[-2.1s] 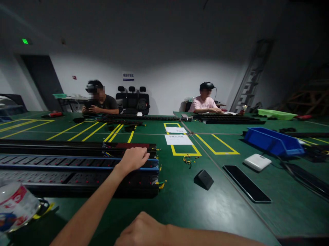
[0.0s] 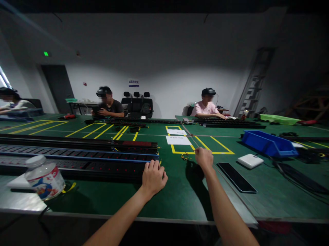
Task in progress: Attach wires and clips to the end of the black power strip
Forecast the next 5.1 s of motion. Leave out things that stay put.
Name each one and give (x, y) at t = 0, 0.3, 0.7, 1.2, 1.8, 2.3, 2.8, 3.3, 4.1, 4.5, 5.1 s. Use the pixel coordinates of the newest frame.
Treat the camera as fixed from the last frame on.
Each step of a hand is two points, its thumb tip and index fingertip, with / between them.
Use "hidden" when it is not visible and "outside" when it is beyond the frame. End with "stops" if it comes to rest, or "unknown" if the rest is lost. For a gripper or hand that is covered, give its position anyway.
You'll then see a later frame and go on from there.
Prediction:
short yellow-green wire: hidden (184, 154) (163, 161) (162, 171) (162, 172) (161, 173) (162, 173) (163, 174) (164, 170) stops
right hand: (198, 151)/(196, 152) (184, 146)/(182, 145) (165, 159)/(164, 157) (163, 165)/(163, 163) (162, 167)/(162, 166) (161, 167)/(161, 168) (160, 168)/(161, 170) (162, 162)/(163, 172) (167, 156)/(166, 166) stops

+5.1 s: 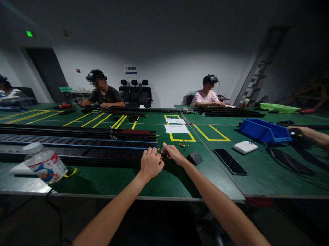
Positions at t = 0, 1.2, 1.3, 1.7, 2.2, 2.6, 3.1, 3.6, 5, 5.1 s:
right hand: (163, 143)/(162, 153) (160, 154)/(167, 161) (160, 155)/(167, 162) (163, 161)/(167, 163) (163, 160)/(166, 163) (164, 161)/(165, 164) (164, 160)/(164, 164) (164, 160)/(165, 164) (185, 134)/(187, 142) (187, 139)/(190, 144)

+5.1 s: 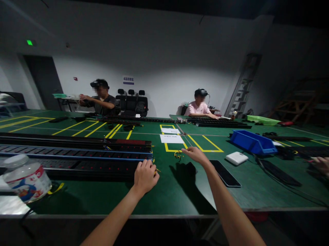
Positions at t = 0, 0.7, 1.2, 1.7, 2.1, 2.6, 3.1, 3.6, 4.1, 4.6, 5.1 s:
right hand: (182, 150)/(186, 155) (184, 160)/(185, 159) (186, 159)/(187, 158) (193, 155)/(195, 155) (192, 156)/(194, 157) (189, 155)/(192, 155) (188, 156)/(189, 157) (188, 157)/(190, 156) (187, 156)/(189, 153) (190, 154)/(193, 152) (188, 155)/(191, 154)

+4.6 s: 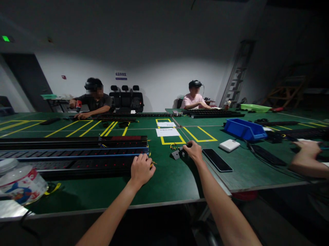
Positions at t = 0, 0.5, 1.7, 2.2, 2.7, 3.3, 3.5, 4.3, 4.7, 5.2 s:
right hand: (185, 145)/(188, 143) (183, 146)/(186, 145) (188, 144)/(189, 145) (184, 149)/(185, 149) (183, 149)/(186, 149) (183, 150)/(185, 151) (183, 150)/(186, 151) (183, 151)/(185, 151) (181, 150)/(183, 151) (179, 149)/(182, 151)

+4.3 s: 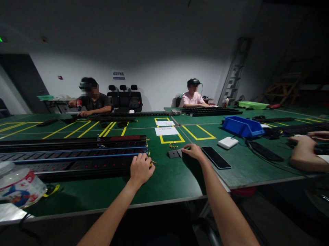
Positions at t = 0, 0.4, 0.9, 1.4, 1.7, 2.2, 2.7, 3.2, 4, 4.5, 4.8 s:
dark gray end cap: (179, 153) (178, 152) (175, 152) (173, 151) (173, 150) (176, 151) stops
dark gray end cap: hidden hidden hidden hidden hidden (191, 147) (188, 150) (188, 149) (185, 146) stops
right hand: (182, 149)/(184, 149) (180, 149)/(182, 149) (178, 148)/(181, 150) (177, 148)/(180, 151) (176, 147)/(180, 150) (191, 139)/(189, 141) (188, 145)/(190, 143) (193, 146)/(193, 145) (191, 144)/(191, 142) (193, 142)/(191, 141) (190, 146)/(189, 144)

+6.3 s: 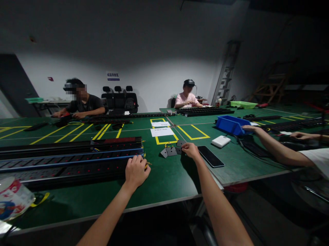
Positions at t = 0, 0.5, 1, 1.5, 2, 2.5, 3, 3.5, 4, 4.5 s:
left hand: (147, 165)/(145, 165) (147, 165)/(146, 165) (161, 156)/(158, 154) (169, 151)/(166, 149) (169, 151)/(167, 147) (170, 152)/(168, 148) stops

